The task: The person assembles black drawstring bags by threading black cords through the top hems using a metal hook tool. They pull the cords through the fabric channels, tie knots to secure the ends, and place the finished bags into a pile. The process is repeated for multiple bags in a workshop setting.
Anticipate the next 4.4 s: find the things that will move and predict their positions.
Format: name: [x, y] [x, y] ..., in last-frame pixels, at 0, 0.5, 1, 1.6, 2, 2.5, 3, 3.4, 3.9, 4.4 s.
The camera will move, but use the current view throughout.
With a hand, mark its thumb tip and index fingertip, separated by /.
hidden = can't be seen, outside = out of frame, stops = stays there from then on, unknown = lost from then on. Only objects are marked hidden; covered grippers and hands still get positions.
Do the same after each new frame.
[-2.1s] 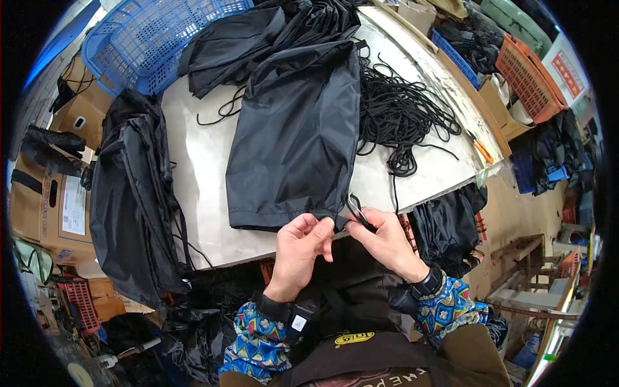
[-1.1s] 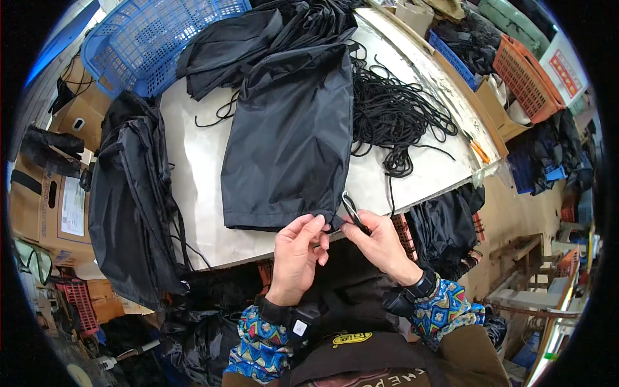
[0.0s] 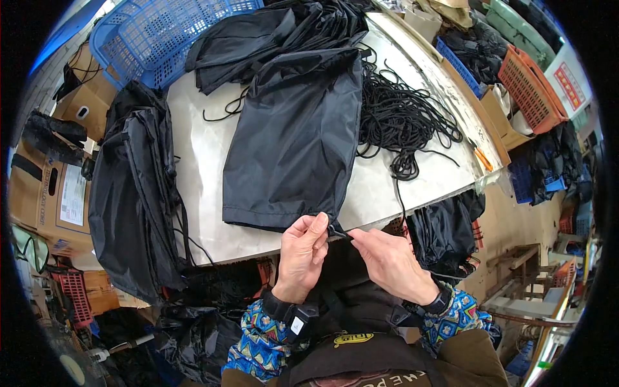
black drawstring bag: [295, 143] [275, 131] [285, 126] [321, 124] [382, 120] [309, 136] [333, 151] [335, 148] [341, 136] [343, 133]
metal hook tool: [346, 235] [333, 215] [351, 228] [350, 224] [510, 172] [522, 224] [388, 230] [364, 229] [374, 230] [366, 241]
black cord: [401, 201] [338, 221] [351, 228] [394, 203] [515, 172] [476, 242] [390, 236] [365, 233] [358, 244] [362, 239]
left hand: [321, 214]/[320, 225] [270, 197]/[273, 211] [280, 197]/[288, 214] [327, 210]/[329, 235] [328, 219]/[326, 223] [235, 196]/[244, 187] [351, 253]/[347, 247] [345, 241]/[344, 240] [334, 213]/[336, 222] [342, 216]/[342, 220]
right hand: [359, 247]/[355, 232] [391, 240]/[384, 233] [392, 248]/[389, 239] [361, 235]/[359, 235] [468, 179]/[475, 132] [542, 209]/[537, 205] [376, 239]/[370, 241] [356, 246]/[353, 242] [388, 247]/[382, 235] [384, 260]/[380, 243]

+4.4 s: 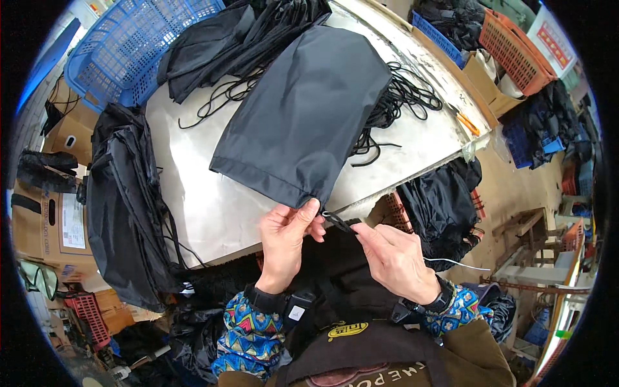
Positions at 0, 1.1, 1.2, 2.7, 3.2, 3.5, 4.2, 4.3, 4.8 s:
black drawstring bag: [302, 118] [277, 122] [269, 122] [387, 114] [368, 111] [362, 116] [346, 107] [346, 101] [324, 102]
metal hook tool: [343, 224] [342, 219] [346, 217] hidden [586, 149] hidden [532, 156] [523, 151] [492, 136]
black cord: [339, 223] [343, 221] [342, 217] hidden [507, 186] [538, 189] [317, 149] [287, 154] [348, 145]
left hand: [312, 201]/[315, 206] [244, 171]/[263, 187] [235, 170]/[257, 187] [351, 203]/[356, 204] [344, 160]/[346, 143] [346, 168]/[331, 140] [309, 131]/[319, 150] [267, 134]/[299, 154] [264, 138]/[277, 161]
right hand: [366, 243]/[358, 226] [382, 229]/[374, 216] [395, 231]/[388, 219] unknown

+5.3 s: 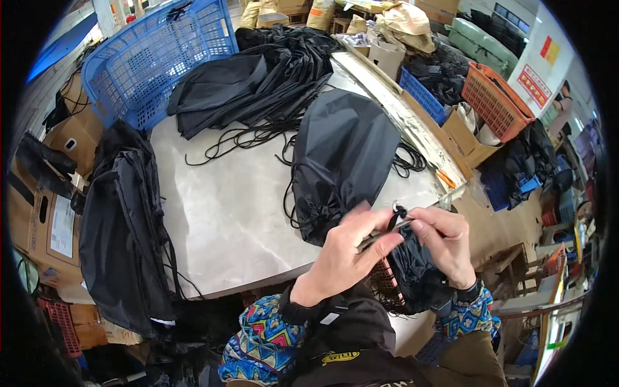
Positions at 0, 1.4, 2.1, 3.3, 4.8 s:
black drawstring bag: [343, 160] [343, 160] [343, 160] [332, 164] [312, 171]
metal hook tool: [404, 217] [364, 233] [467, 209] [422, 207] hidden
black cord: [393, 223] [353, 246] [291, 275] [288, 253] [225, 237]
left hand: [388, 233]/[384, 213] [336, 255]/[337, 239] [274, 243]/[277, 241] [263, 201]/[260, 178] [171, 219]/[196, 224]
right hand: [413, 225]/[407, 215] [374, 244]/[369, 235] [444, 234]/[436, 227] [414, 218]/[414, 208] [300, 257]/[286, 232]

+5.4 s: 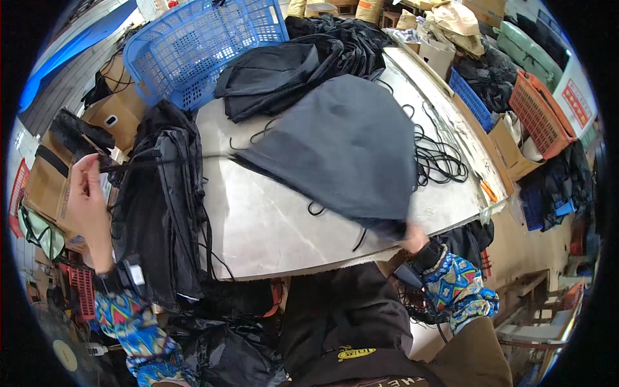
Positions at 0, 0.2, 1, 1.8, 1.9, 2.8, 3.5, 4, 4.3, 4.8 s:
black drawstring bag: [339, 155] [267, 155] [362, 175] stops
metal hook tool: hidden [359, 202] hidden hidden hidden hidden [346, 282] [336, 279] stops
black cord: [184, 159] [155, 172] [243, 225] [243, 225] [243, 225] [243, 225] [256, 249] [256, 240] stops
orange thread snips: [486, 189] [486, 189] hidden [416, 234] [417, 235] [359, 239] [317, 257] [307, 254] stops
left hand: [97, 163]/[99, 156] [125, 188]/[127, 181] [367, 222]/[370, 205] [344, 250]/[348, 246] [334, 253]/[337, 247] [270, 209]/[263, 193] [308, 253]/[306, 250] [313, 258]/[311, 257] stops
right hand: [380, 216]/[378, 204] [368, 213]/[371, 206] [479, 193]/[481, 190] [421, 244]/[418, 243] [419, 246]/[418, 244] [370, 247]/[372, 233] [342, 266]/[342, 247] [341, 269]/[332, 248] [343, 271]/[336, 249] [343, 269]/[336, 253]

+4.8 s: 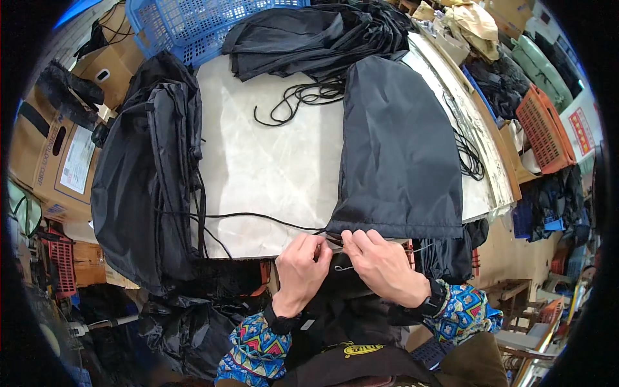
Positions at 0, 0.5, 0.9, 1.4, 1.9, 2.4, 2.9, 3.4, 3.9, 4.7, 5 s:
black drawstring bag: [399, 153] [399, 153] [376, 135] [381, 131] [370, 134] [348, 130] stops
metal hook tool: [350, 268] hidden hidden hidden hidden hidden [417, 257] [408, 246] [423, 236] [364, 306] [390, 266]
black cord: [261, 217] [254, 209] [281, 212] [262, 191] stops
black cord: hidden hidden [422, 223] [422, 223] [413, 221] [412, 229] [381, 229] [375, 215] [407, 219] [397, 227] [394, 226]
orange thread snips: [337, 240] [392, 227] [496, 179] [497, 184] [499, 190] stops
left hand: [322, 243]/[320, 242] [325, 231]/[319, 214] [267, 146]/[268, 133] [370, 222]/[365, 218] [336, 191]/[330, 188] [388, 273]/[396, 259] [347, 276]/[355, 276] [374, 237]/[368, 229] [263, 262]/[281, 264] [347, 254]/[361, 250] [356, 259]/[365, 253]
right hand: [358, 257]/[353, 238] [395, 240]/[400, 227] [495, 182]/[495, 184] [498, 180]/[505, 178] [416, 229]/[420, 226] [417, 260]/[416, 262] [412, 261]/[403, 261] [408, 257]/[396, 245] [422, 245]/[416, 240] [376, 310]/[367, 304] [392, 282]/[381, 274]

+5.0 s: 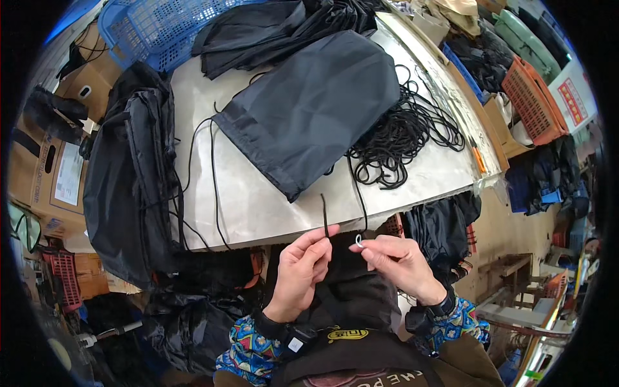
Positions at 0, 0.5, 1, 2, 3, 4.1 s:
black drawstring bag: [307, 112] [307, 112] [307, 112] [307, 112] [330, 118] [317, 118]
metal hook tool: [362, 244] [355, 245] [352, 244] [333, 306] [354, 194] [383, 211]
black cord: [362, 201] [361, 201] [361, 200] [363, 202] [368, 210] [383, 213]
left hand: [326, 238]/[336, 232] [327, 240]/[339, 239] [329, 244]/[338, 241] [329, 240]/[334, 232] [329, 197]/[333, 207] [343, 191]/[346, 201]
right hand: [365, 260]/[353, 253] [364, 253]/[356, 250] [363, 254]/[356, 249] [356, 299]/[349, 293] [359, 210]/[362, 200] [411, 228]/[407, 218]

